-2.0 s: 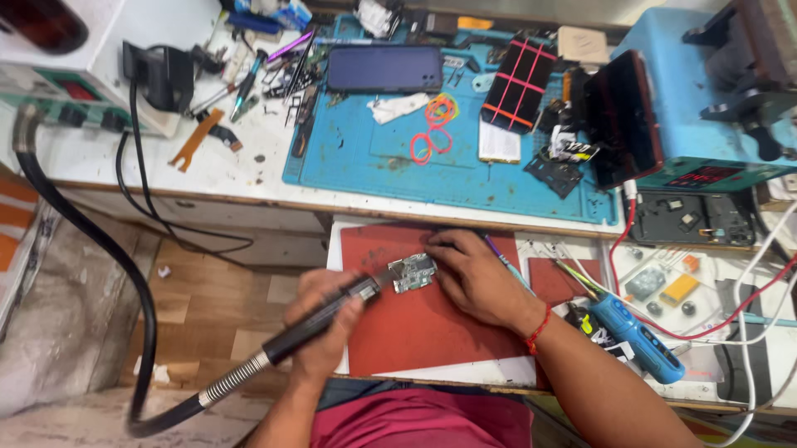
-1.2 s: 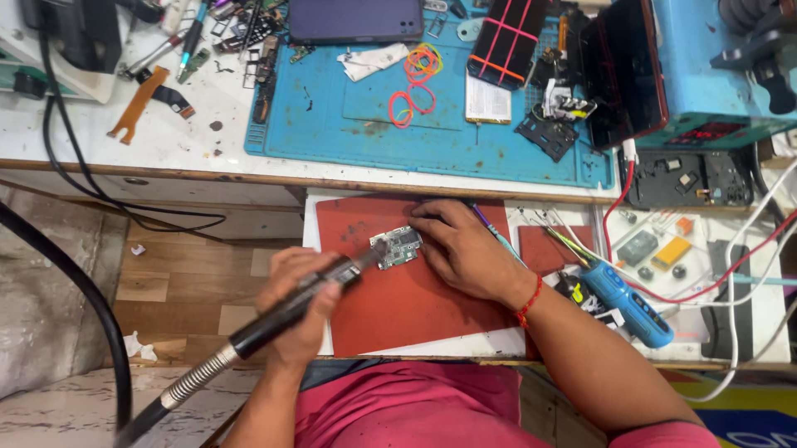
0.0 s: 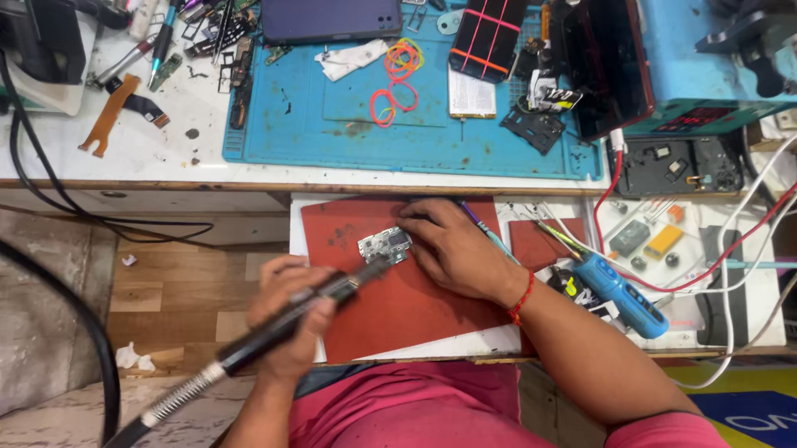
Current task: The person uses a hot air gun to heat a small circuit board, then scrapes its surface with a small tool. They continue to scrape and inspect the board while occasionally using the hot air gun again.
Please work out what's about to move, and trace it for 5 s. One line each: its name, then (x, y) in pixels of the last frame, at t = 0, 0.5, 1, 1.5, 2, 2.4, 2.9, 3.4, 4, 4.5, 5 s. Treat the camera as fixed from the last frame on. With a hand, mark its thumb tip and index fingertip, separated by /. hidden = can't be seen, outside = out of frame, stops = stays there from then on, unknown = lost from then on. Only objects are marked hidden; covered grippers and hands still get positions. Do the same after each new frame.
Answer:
black hot air gun: (279, 329) (289, 334) (296, 325) (281, 318) (296, 324) (292, 323) (295, 330) (271, 341) (284, 323) (294, 321) (297, 324)
left hand: (333, 302)/(328, 280) (339, 303)/(328, 279) (351, 302)/(337, 278) (329, 285)/(317, 265) (350, 304)/(337, 275) (349, 305)/(339, 277) (350, 310)/(338, 282) (314, 304)/(306, 283) (331, 294)/(312, 273) (348, 301)/(333, 272) (346, 302)/(332, 274)

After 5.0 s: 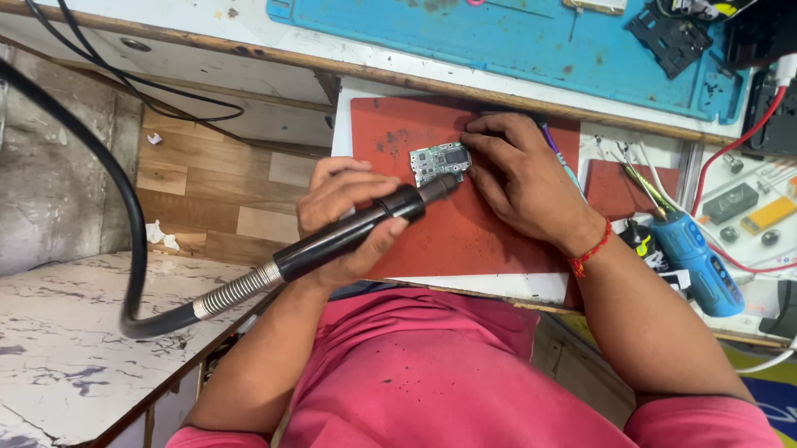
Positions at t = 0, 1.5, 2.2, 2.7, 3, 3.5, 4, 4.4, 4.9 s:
black hot air gun: (342, 235) (334, 228) (326, 223) (323, 223) (340, 240) (337, 237) (335, 236) (329, 227) (342, 233)
left hand: (401, 221)/(389, 187) (396, 208)/(381, 179) (387, 198)/(373, 169) (381, 197)/(364, 171) (404, 226)/(392, 192) (397, 222)/(384, 186) (398, 223)/(387, 194) (392, 204)/(377, 174) (403, 222)/(390, 186)

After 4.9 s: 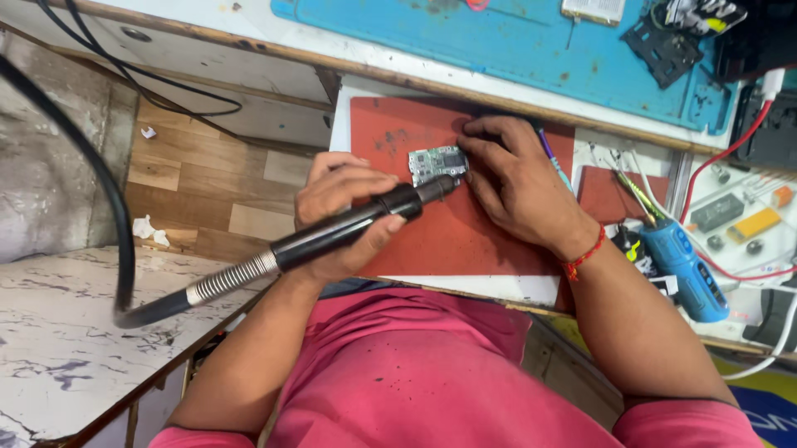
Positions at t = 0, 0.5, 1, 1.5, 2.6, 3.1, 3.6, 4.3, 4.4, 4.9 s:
black hot air gun: (340, 230) (337, 233) (329, 221) (344, 218) (322, 220) (315, 215) (317, 231) (382, 206) (326, 153) outside
left hand: (401, 221)/(388, 185) (397, 222)/(385, 189) (390, 203)/(372, 172) (404, 207)/(387, 170) (377, 197)/(366, 173) (366, 191)/(355, 168) (377, 212)/(367, 189) (331, 219)/(341, 204) (229, 165)/(248, 154) outside
right hand: (470, 175)/(460, 139) (468, 174)/(459, 139) (469, 177)/(461, 141) (469, 177)/(459, 141) (469, 177)/(462, 142) (470, 177)/(463, 141) (469, 177)/(462, 144) (448, 204)/(470, 149) (463, 204)/(515, 151) (435, 238)/(426, 220)

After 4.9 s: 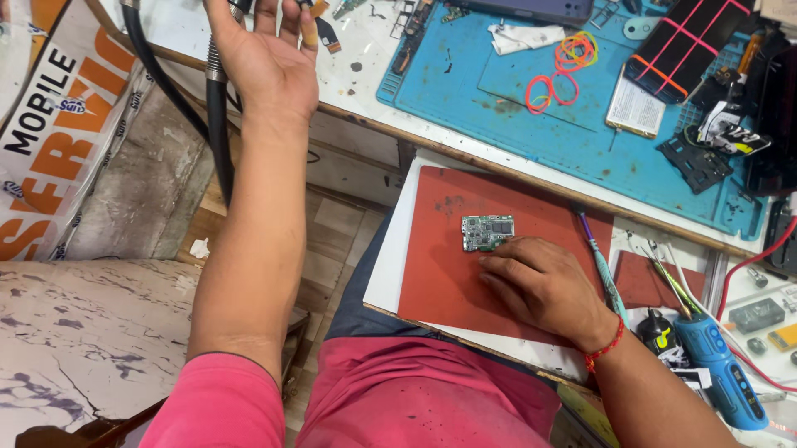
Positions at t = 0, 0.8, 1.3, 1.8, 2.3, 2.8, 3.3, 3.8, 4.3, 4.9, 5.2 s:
black hot air gun: (228, 12) (286, 57) stops
small green circuit board: (487, 231) (487, 231) (487, 231) (511, 219) (520, 221) (519, 226) (521, 226) (524, 224) (526, 222) (521, 221) (520, 225)
purple and teal toothbrush: (604, 270) (604, 270) (604, 270) (666, 229) (583, 239) (585, 227) (547, 239) (536, 234) (541, 241) (560, 214) (538, 229)
left hand: outside (400, 138)/(393, 81) (451, 215)/(452, 171) (503, 255)/(506, 211) (510, 241)/(505, 204) (515, 247)/(508, 199) (510, 247)/(509, 194) (507, 246)/(504, 191) (505, 245)/(502, 196) stops
right hand: (489, 282)/(484, 264) (479, 279)/(475, 259) (587, 249)/(598, 239) (620, 244)/(635, 225) (563, 293)/(542, 237) (573, 280)/(560, 229) (557, 294)/(533, 241) (552, 288)/(523, 239) (569, 299)/(537, 249) (572, 271)/(554, 223) (564, 289)/(531, 239)

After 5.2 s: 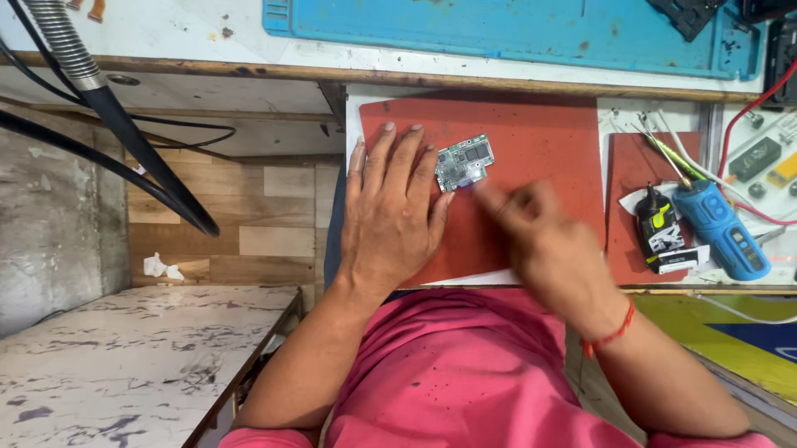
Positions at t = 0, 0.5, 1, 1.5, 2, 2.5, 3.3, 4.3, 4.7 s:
purple and teal toothbrush: (483, 197) (479, 193) (497, 166) (472, 182) (470, 206) (477, 200) (503, 176) (492, 197) (510, 194)
right hand: (527, 224)/(479, 180) (522, 231)/(476, 184) (521, 208)/(488, 162) (516, 224)/(474, 177) (518, 233)/(463, 185) (519, 230)/(474, 186) (529, 214)/(497, 165) (518, 220)/(479, 164) (523, 245)/(492, 190)

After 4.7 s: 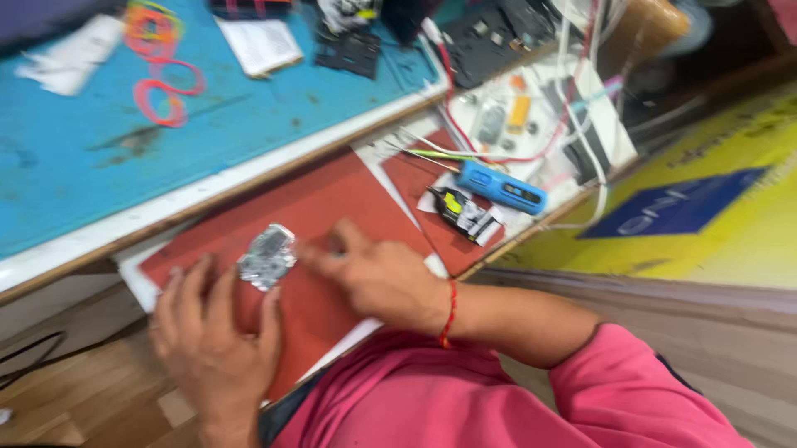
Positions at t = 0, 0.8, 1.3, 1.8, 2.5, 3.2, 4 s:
small green circuit board: (268, 256) (248, 264) (248, 264) (249, 268) (249, 264) (246, 265) (241, 270)
purple and teal toothbrush: (326, 256) (300, 246) (287, 263) (282, 288) (296, 271) (296, 273) (291, 245)
left hand: (277, 292)/(238, 268) (258, 293)/(213, 271) (258, 294)/(215, 269) (256, 304)/(212, 278) (256, 300)/(213, 275) (253, 301)/(209, 275) (252, 296)/(201, 274)
right hand: (364, 291)/(312, 260) (336, 260)/(287, 240) (312, 275)/(262, 254) (322, 286)/(262, 265) (336, 270)/(283, 252) (338, 274)/(283, 253) (333, 274)/(281, 259)

